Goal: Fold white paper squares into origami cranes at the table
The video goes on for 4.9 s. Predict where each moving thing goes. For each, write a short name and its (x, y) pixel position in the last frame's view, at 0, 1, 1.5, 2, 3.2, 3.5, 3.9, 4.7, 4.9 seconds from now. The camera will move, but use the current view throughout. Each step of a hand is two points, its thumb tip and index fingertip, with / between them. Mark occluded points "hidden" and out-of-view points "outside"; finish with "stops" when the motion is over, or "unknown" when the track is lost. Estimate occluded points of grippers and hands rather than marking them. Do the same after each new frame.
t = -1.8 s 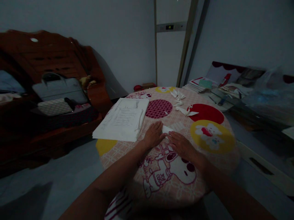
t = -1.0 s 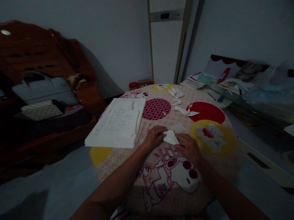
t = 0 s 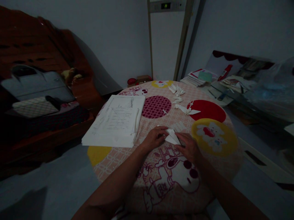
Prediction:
white folded origami paper: (172, 137) (172, 138) (172, 138) (173, 139) (170, 133) (171, 133) (171, 133) (171, 132) (169, 131)
left hand: (166, 137)/(169, 136) (169, 141)/(170, 138) (169, 142)/(171, 135) (168, 142)/(171, 135) (183, 147)/(177, 142) (179, 147)/(174, 146) (177, 146)/(176, 145) (174, 144)/(179, 142) (178, 148)/(180, 143)
right hand: (176, 144)/(173, 134) (180, 140)/(174, 133) (181, 145)/(175, 135) (183, 145)/(176, 136) (184, 140)/(177, 134) (183, 140)/(177, 134) (183, 140)/(177, 134) (182, 144)/(176, 135) (183, 144)/(176, 135)

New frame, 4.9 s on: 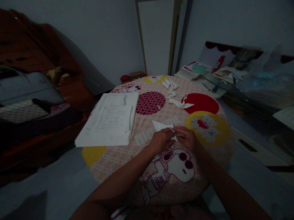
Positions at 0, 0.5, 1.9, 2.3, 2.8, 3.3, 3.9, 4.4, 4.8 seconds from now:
white folded origami paper: (164, 126) (163, 127) (164, 128) (163, 127) (165, 126) (167, 129) stops
left hand: (174, 142)/(175, 137) (176, 141)/(175, 138) (175, 140)/(175, 139) (174, 138)/(174, 138) (171, 136)/(172, 136) (165, 134)/(170, 130) (161, 127)/(167, 127) (160, 126)/(166, 126) (159, 129)/(166, 126)
right hand: (178, 138)/(171, 130) (177, 137)/(172, 130) (177, 136)/(172, 130) (176, 138)/(172, 127) (176, 136)/(175, 138) (174, 141)/(168, 140) (171, 145)/(165, 140) (165, 149)/(161, 139) (165, 146)/(162, 139)

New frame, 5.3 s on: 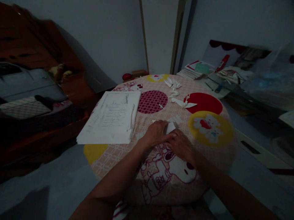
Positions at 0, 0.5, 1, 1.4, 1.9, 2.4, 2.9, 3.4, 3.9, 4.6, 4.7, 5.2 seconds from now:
white folded origami paper: (170, 128) (170, 126) (169, 128) (167, 129) (165, 132) (166, 132) (166, 132) (166, 131) (165, 131) (164, 130) stops
left hand: (174, 133)/(168, 125) (166, 127)/(166, 127) (165, 132)/(168, 123) (161, 135)/(162, 125) (156, 134)/(160, 127) (159, 132)/(159, 128) (159, 130)/(158, 130) (159, 131)/(157, 129) (157, 131)/(157, 128) (156, 136)/(159, 131) (157, 134)/(159, 131) (159, 133)/(158, 131)
right hand: (165, 143)/(165, 140) (166, 146)/(165, 135) (174, 132)/(170, 127) unknown

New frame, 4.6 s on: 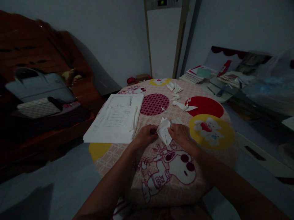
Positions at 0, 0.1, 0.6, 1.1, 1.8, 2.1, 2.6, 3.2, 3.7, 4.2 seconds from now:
left hand: (157, 137)/(160, 132) (158, 135)/(160, 132) (160, 135)/(159, 132) (161, 136)/(162, 138) (161, 148)/(167, 144) (160, 148)/(168, 143) (161, 148)/(168, 144) (156, 136)/(157, 135) (164, 125)/(161, 127) (162, 126)/(168, 121)
right hand: (169, 129)/(172, 132) (169, 129)/(172, 132) (171, 128)/(174, 134) (172, 139)/(168, 140) (168, 138)/(169, 141) (169, 140)/(165, 138) (169, 140)/(164, 138) (167, 149)/(163, 146) stops

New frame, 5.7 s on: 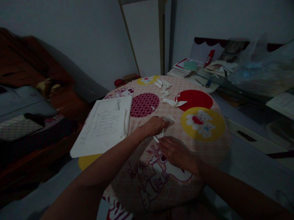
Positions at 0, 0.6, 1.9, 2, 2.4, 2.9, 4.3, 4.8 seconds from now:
white folded origami paper: (160, 134) (157, 130) (157, 131) (157, 130) (158, 130) (152, 131) stops
left hand: (160, 127)/(165, 127) (154, 124)/(159, 122) (152, 120)/(154, 122) (153, 120)/(155, 121) (156, 122)/(157, 120) (146, 125)/(147, 121) (149, 126)/(153, 126) (153, 128)/(154, 126)
right hand: (163, 152)/(157, 147) (163, 151)/(157, 147) (164, 151)/(157, 146) (164, 151)/(157, 146) (163, 151)/(157, 147) (163, 153)/(156, 150) (156, 148)/(155, 149) (160, 141)/(156, 144)

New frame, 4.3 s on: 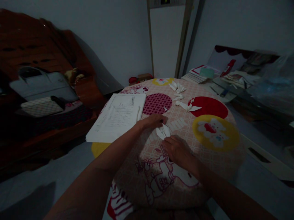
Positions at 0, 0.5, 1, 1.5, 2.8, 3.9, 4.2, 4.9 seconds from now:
white folded origami paper: (163, 131) (163, 132) (164, 133) (164, 131) (165, 131) (167, 121) (166, 122) (170, 136)
left hand: (160, 125)/(163, 126) (163, 127)/(165, 126) (161, 126)/(164, 125) (162, 136)/(163, 129) (161, 136)/(164, 134) (164, 119)/(164, 119) (163, 120)/(162, 116) (170, 130)/(173, 129)
right hand: (165, 147)/(163, 148) (169, 141)/(164, 144) (171, 144)/(165, 141) (169, 143)/(164, 143) (168, 131)/(170, 124) (173, 122)/(171, 124) (171, 123)/(171, 125) (174, 137)/(179, 127)

